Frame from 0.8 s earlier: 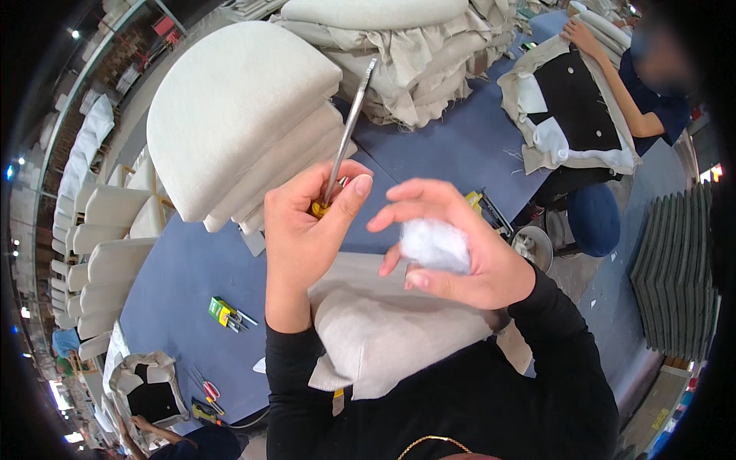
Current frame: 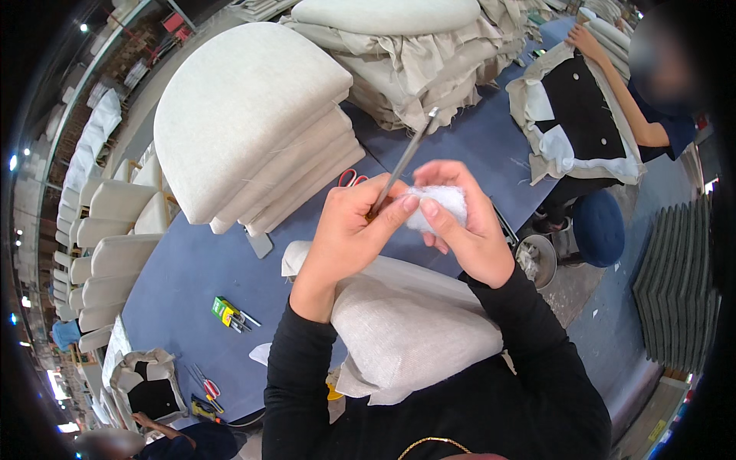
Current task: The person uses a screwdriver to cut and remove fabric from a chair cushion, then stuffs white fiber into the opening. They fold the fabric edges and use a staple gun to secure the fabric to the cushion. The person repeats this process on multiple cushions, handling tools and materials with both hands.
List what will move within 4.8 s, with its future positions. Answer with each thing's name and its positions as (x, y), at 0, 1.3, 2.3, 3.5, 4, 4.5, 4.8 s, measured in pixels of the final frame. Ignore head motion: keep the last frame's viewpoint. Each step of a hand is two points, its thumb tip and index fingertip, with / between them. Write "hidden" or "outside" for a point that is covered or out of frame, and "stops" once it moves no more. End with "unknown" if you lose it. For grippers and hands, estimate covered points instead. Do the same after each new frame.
yellow-handled screwdriver: (385, 192) (313, 146) (385, 299) (385, 342) (373, 350) (360, 363) (351, 366)
beige fabric-covered chair cushion: (403, 322) (381, 294) (385, 256) (404, 276) (404, 278) (392, 289) (392, 292)
small white fiber tuft: hidden (354, 119) (445, 266) (429, 337) (433, 340) hidden hidden
left hand: (412, 200)/(403, 206) (345, 121)/(346, 113) (384, 303)/(385, 291) (384, 348)/(385, 330) (374, 355)/(375, 342) (365, 368)/(363, 350) (357, 368)/(356, 354)
right hand: (426, 202)/(423, 176) (442, 321)/(429, 291) (449, 245)/(452, 225) (466, 343)/(458, 297) (470, 338)/(470, 301) (446, 356)/(454, 296) (446, 356)/(451, 286)

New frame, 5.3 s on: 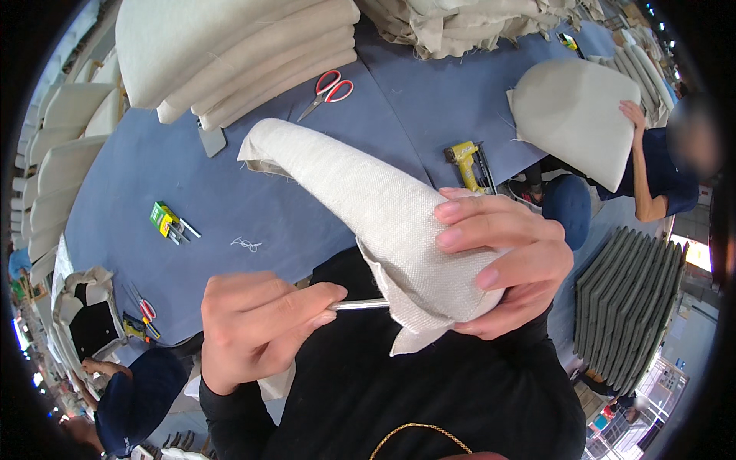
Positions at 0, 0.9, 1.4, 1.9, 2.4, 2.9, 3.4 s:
yellow-handled screwdriver: (322, 307) (202, 273) (132, 325) (256, 126) (416, 117) (409, 120) (307, 160)
beige fabric-covered chair cushion: (379, 219) (373, 224) (372, 238) (387, 278) (411, 272) stops
white fiber wad: hidden (502, 251) (469, 232) (478, 225) (473, 115) (470, 130) (580, 142)
left hand: (330, 313)/(336, 291) (244, 280)/(244, 256) (41, 335)/(51, 332) (339, 141)/(339, 142) (455, 146)/(427, 136) (452, 140)/(421, 158) (365, 201)/(359, 212)
right hand: (445, 320)/(469, 280) (442, 309)/(463, 279) (420, 313)/(447, 189) (457, 296)/(412, 181) (493, 110)/(471, 41) (468, 105)/(448, 114) (585, 133)/(571, 131)

